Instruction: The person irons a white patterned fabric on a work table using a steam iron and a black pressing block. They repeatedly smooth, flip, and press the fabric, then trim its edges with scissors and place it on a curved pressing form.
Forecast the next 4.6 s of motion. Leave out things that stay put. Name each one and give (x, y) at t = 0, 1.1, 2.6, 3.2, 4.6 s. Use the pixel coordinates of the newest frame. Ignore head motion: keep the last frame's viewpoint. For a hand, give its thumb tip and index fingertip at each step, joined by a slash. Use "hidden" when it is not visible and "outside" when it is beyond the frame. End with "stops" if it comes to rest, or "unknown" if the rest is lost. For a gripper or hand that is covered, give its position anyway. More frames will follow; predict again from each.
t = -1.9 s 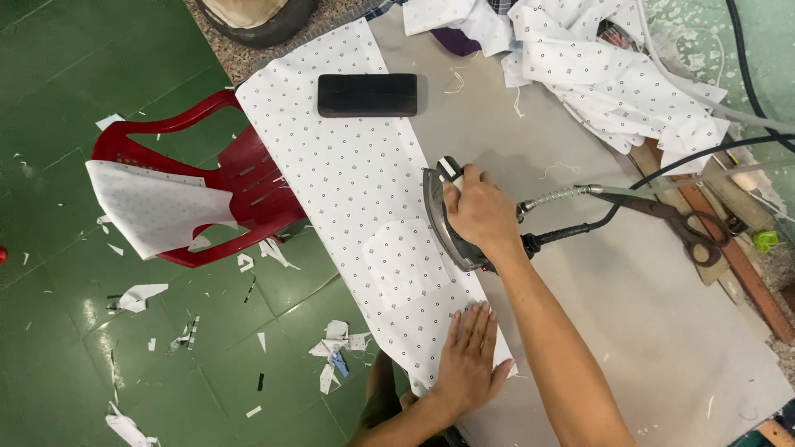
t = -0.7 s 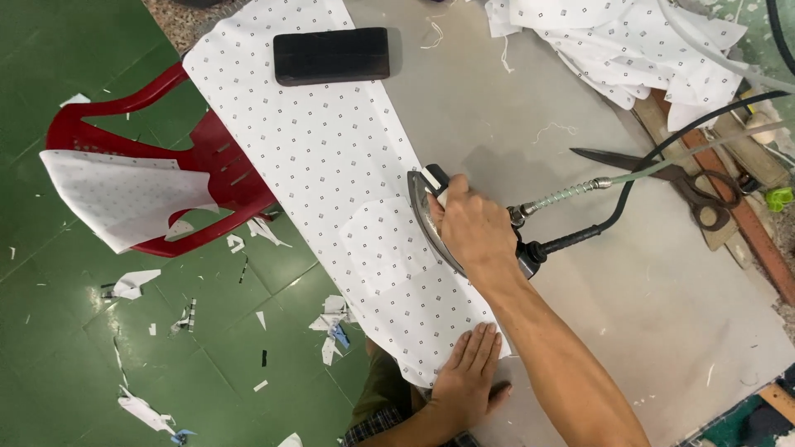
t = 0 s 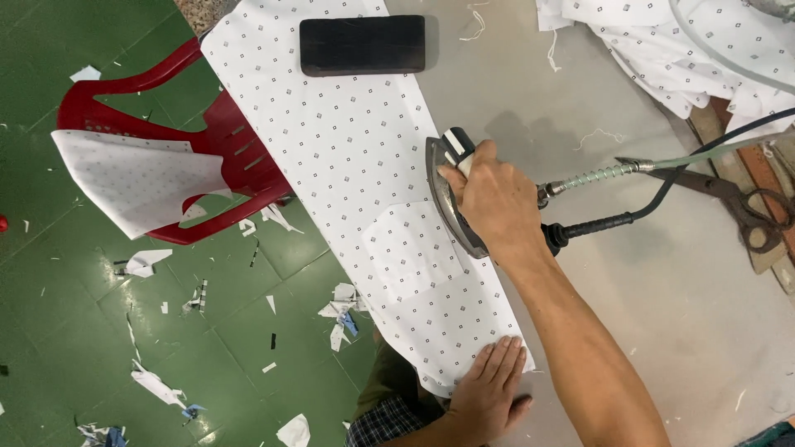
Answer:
steam iron: (481, 201) (517, 295) (527, 322) (551, 360) (555, 377)
black pressing block: (363, 46) (363, 46) (363, 46) (363, 46) (446, 190)
left hand: (531, 398)/(523, 350) (483, 439)/(470, 398) outside/(540, 409) (472, 407)/(483, 391) (443, 218)/(493, 215)
right hand: (444, 168)/(484, 174) (495, 271)/(527, 282) (508, 301)/(538, 314) (529, 353)/(550, 361) (530, 368)/(551, 374)

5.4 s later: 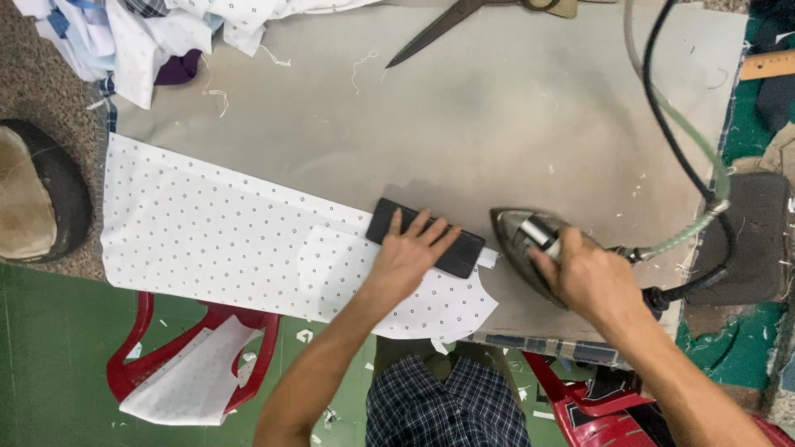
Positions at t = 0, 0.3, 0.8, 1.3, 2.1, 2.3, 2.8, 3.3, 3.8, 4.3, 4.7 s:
steam iron: (556, 257) (593, 199) (586, 205) stops
black pressing block: (425, 237) (474, 259) (455, 255) (464, 256) (463, 254) (440, 249) (401, 234) (348, 216) (346, 216) (430, 209) (364, 112)
large tailor's scissors: (462, 11) (462, 11) (462, 11) (462, 11) (462, 11) (462, 11) (462, 11) (462, 11) (462, 11) (462, 11) outside
left hand: (428, 261)/(457, 231) (454, 281)/(504, 250) (426, 267)/(425, 226) (399, 280)/(401, 236) (299, 234)/(292, 203) (317, 232)/(302, 197) (413, 263)/(425, 222) (359, 244)/(368, 204) (358, 244)/(365, 205) (434, 235)/(449, 199) (368, 208)/(355, 182)
right hand: (532, 255)/(565, 251) (584, 197)/(622, 168) (481, 268)/(487, 238) (430, 265)/(426, 236) (431, 265)/(425, 236) (408, 258)/(401, 230) (481, 295)/(482, 273) (440, 288)/(442, 251) (501, 303)/(509, 278) (545, 230)/(538, 213) (536, 9)/outside

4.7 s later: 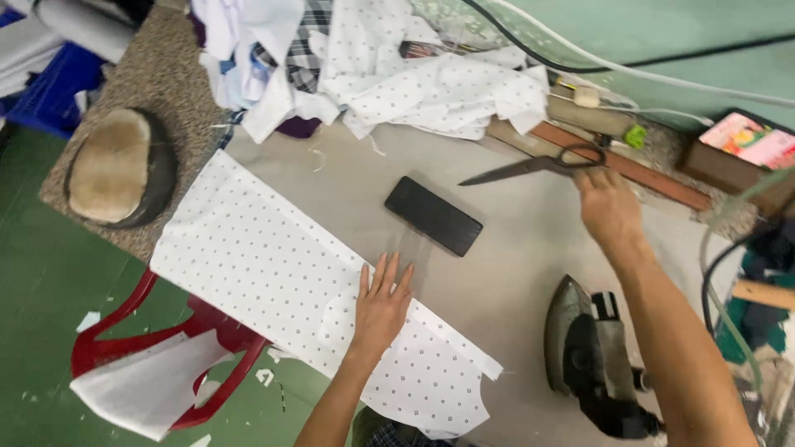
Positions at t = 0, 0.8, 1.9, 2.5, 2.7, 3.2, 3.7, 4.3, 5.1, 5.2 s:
white patterned shirt panel with pocket: (311, 292) (322, 299) (288, 272) (273, 259) stops
large tailor's scissors: (544, 164) (543, 196) outside outside outside (433, 440) (429, 440) (422, 430) (416, 434) (413, 432)
left hand: (411, 290)/(410, 266) (333, 297)/(305, 272) (363, 304)/(342, 264) (385, 397)/(382, 368) (378, 347)/(371, 312) (382, 339)/(377, 304) stops
right hand: (589, 191)/(580, 172) (559, 228)/(567, 197) outside outside outside outside outside outside outside outside

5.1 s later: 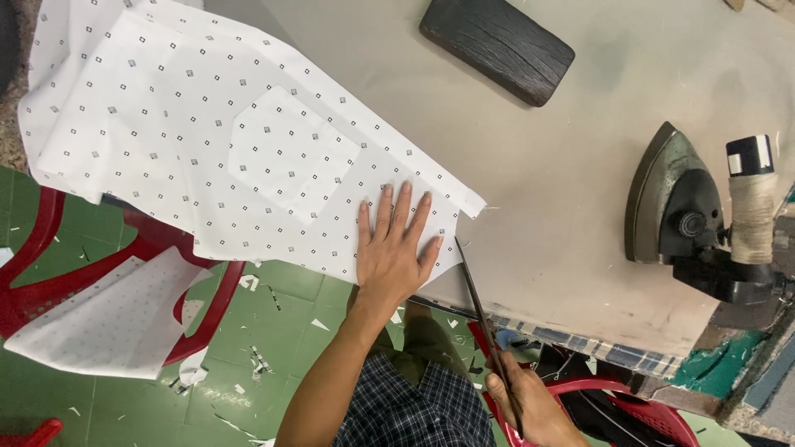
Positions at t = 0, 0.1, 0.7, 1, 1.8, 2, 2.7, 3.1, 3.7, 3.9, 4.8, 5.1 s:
large tailor's scissors: (488, 335) (487, 334) (482, 319) (470, 322) (444, 319) (443, 312) (419, 305) (421, 283) (420, 279) (470, 353) (587, 237) (516, 335)
left hand: (441, 236)/(429, 193) (440, 236)/(428, 192) (438, 217)/(441, 175) (437, 216)/(444, 176) (436, 214)/(445, 176) (437, 213)/(445, 175) (439, 218)/(445, 175) (439, 216)/(452, 175) (440, 214)/(454, 174) (440, 215)/(455, 175) (548, 342)/(560, 309) (452, 291)/(448, 274)
right hand: (486, 375)/(487, 378) (487, 376)/(483, 359) (486, 364)/(479, 363) (465, 365)/(460, 365) (433, 361)/(419, 356) (432, 355)/(421, 349) (398, 337)/(388, 333) (397, 320)/(386, 314) (400, 320)/(385, 312) (455, 353)/(435, 340) (564, 291)/(558, 266) (534, 390)/(532, 366)

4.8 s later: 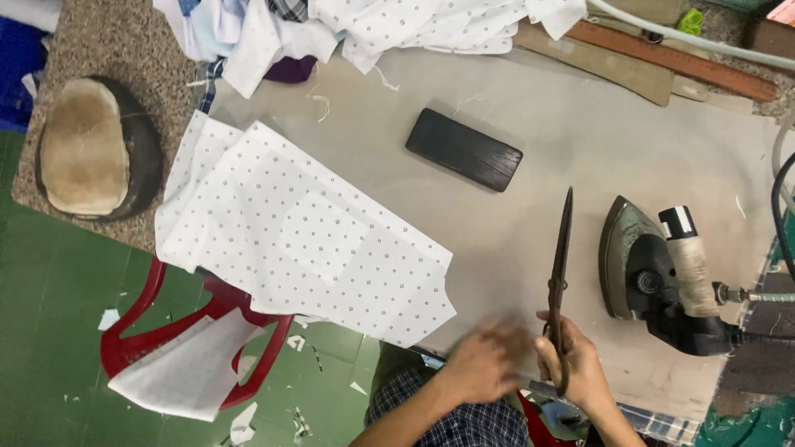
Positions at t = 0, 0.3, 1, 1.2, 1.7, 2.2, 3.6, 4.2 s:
large tailor's scissors: (556, 292) (520, 389) (495, 384) (487, 374) (478, 370) (475, 372) (458, 374) (448, 370)
left hand: (524, 384)/(532, 354) (443, 338)/(439, 324) (450, 318)/(447, 313) (448, 318)/(447, 314) (448, 317)/(447, 314) (446, 315)/(446, 314) (441, 315)/(442, 312) (432, 309)/(435, 306)
right hand: (537, 339)/(538, 318) (539, 444)/(542, 422) (524, 427)/(511, 410) (511, 417)/(505, 407) (496, 416)/(496, 404) (493, 419)/(492, 406) (464, 417)/(468, 417) (460, 410)/(445, 409)

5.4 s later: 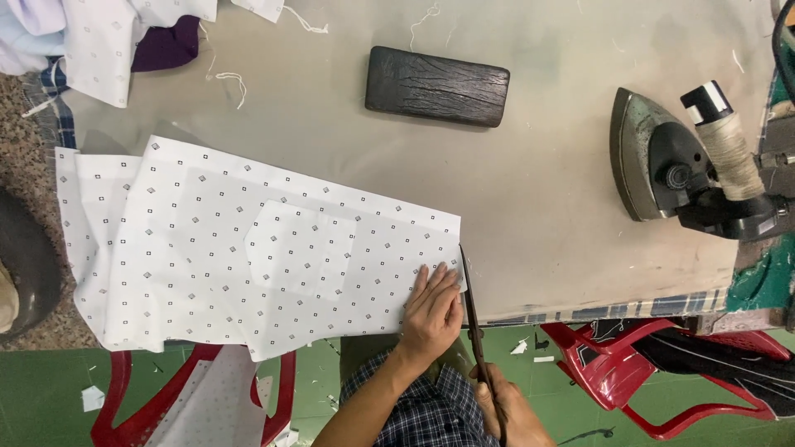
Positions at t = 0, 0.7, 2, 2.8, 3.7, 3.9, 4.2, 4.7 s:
steam iron: (687, 171) (687, 171) (687, 171) hidden (707, 169) (726, 137) (738, 134) (738, 134)
large tailor's scissors: (477, 341) (537, 336) (539, 33) stops
oval padded pressing form: (22, 267) (22, 267) (22, 267) outside (413, 263) (479, 227) (489, 192) (471, 181)
left hand: (454, 293)/(459, 286) (460, 297)/(461, 290) (380, 311)/(378, 295) outside (369, 310)/(353, 284) (457, 289)/(431, 260) (477, 277)/(453, 253) (381, 298)/(362, 275)
right hand: (474, 382)/(464, 382) (514, 358)/(503, 353) (418, 267)/(416, 246) (257, 328)/(253, 310) (732, 162)/(762, 133) (755, 127)/(783, 96) (603, 182)/(621, 148) (550, 183)/(551, 182)

